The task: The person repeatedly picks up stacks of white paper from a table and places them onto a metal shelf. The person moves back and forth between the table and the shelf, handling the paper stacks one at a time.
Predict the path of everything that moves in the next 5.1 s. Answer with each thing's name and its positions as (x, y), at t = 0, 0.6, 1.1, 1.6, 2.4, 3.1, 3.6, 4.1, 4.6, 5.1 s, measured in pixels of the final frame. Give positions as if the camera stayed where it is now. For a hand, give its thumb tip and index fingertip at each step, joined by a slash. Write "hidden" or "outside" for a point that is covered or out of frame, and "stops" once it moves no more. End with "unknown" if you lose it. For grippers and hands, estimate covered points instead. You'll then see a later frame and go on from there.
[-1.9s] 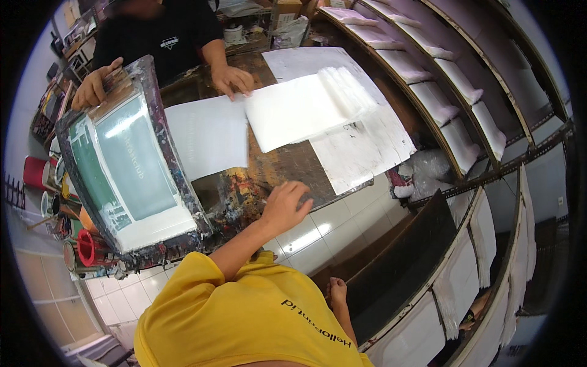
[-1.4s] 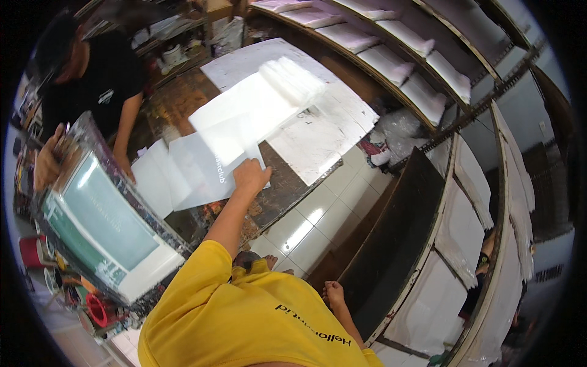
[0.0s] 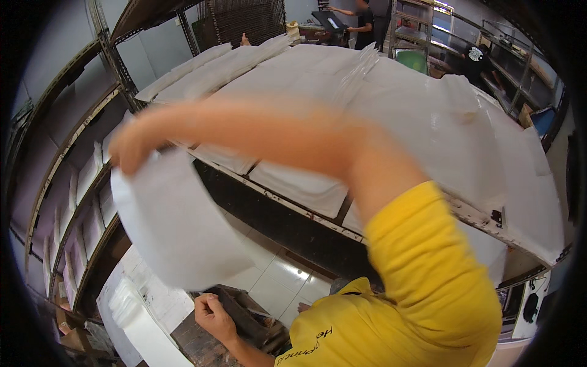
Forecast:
translucent white printed sheet: (176, 225) (404, 57) (429, 93) (392, 89) (392, 89) (392, 89) (392, 89) (392, 89) (392, 89) hidden
translucent white printed sheet: outside outside outside outside outside outside outside (202, 333) (203, 257) (284, 89)
left hand: (207, 301)/(213, 305) (282, 286)/(280, 293) (300, 278)/(296, 284) (291, 283)/(287, 288) (246, 328)/(245, 332) (228, 326)/(229, 331) (196, 341)/(194, 349) (203, 315)/(207, 320) (197, 284)/(204, 287) (219, 268)/(225, 273)
right hand: (132, 179)/(131, 176) (452, 47)/(454, 49) (464, 87)/(468, 85) (443, 56)/(439, 45) (161, 325)/(139, 322) (314, 272)/(314, 272) (315, 263)/(316, 265) (254, 289)/(256, 289) (184, 246)/(181, 242) (386, 1)/(389, 8)

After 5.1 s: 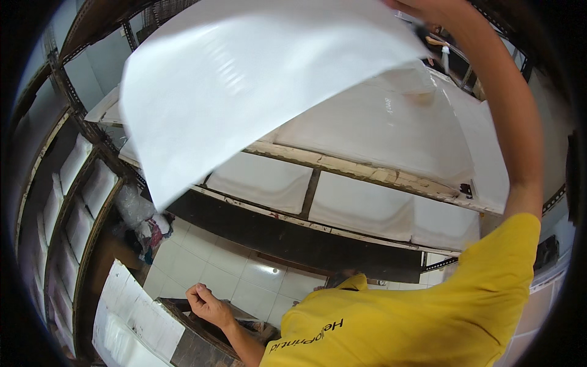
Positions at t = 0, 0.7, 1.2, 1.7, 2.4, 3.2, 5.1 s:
translucent white printed sheet: (248, 83) (354, 115) stops
translucent white printed sheet: outside outside outside outside outside outside (424, 57)
left hand: (200, 280)/(207, 284) (228, 267)/(231, 274) (228, 281)/(230, 283) (228, 325)/(229, 329) (219, 344)/(222, 347) (189, 347)/(192, 354) (286, 286)/(286, 295)
right hand: outside (468, 120)/(470, 118) (416, 46)/(408, 33) (128, 340)/(109, 344) (293, 275)/(297, 273) (308, 264)/(311, 264) (489, 51)/(489, 47)

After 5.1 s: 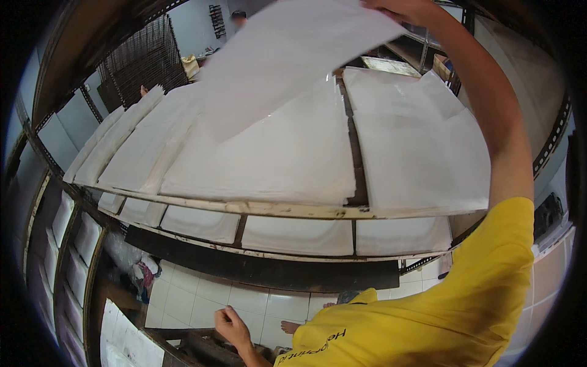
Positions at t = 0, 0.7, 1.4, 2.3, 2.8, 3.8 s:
translucent white printed sheet: (284, 60) (412, 97) (336, 93) hidden hidden hidden
translucent white printed sheet: hidden hidden hidden outside outside (186, 257)
left hand: (227, 308)/(230, 316) (273, 291)/(272, 300) (250, 302)/(251, 308) outside (186, 366)/outside (169, 315)/(173, 316)
right hand: (375, 12)/(371, 7) (462, 93)/(463, 93) (318, 11)/(314, 7) (117, 327)/(110, 326) (168, 331)/(170, 329) (190, 255)/(178, 244)

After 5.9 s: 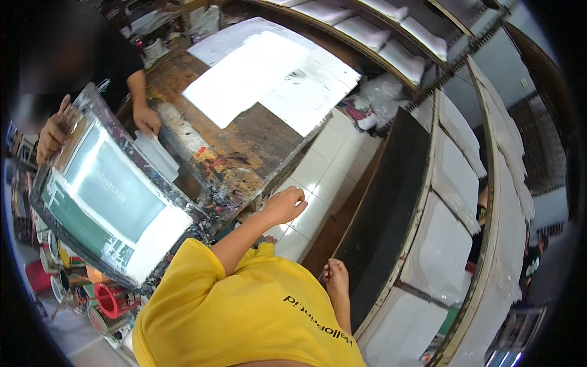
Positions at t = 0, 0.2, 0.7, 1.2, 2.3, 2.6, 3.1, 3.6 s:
translucent white printed sheet: (159, 156) (159, 156) (211, 139) (206, 142) (336, 219) (363, 259) outside outside
left hand: (305, 205)/(300, 202) (297, 180)/(292, 177) (264, 125)/(251, 126) (270, 115)/(264, 116) (334, 260)/(325, 255) (343, 292)/(333, 287) (282, 286)/(275, 281) (244, 277)/(240, 278)
right hand: (332, 260)/(330, 261) (328, 261)/(326, 262) (336, 257)/(335, 258) (330, 268)/(329, 268) (342, 250)/(346, 247) (363, 274)/(363, 271) outside outside

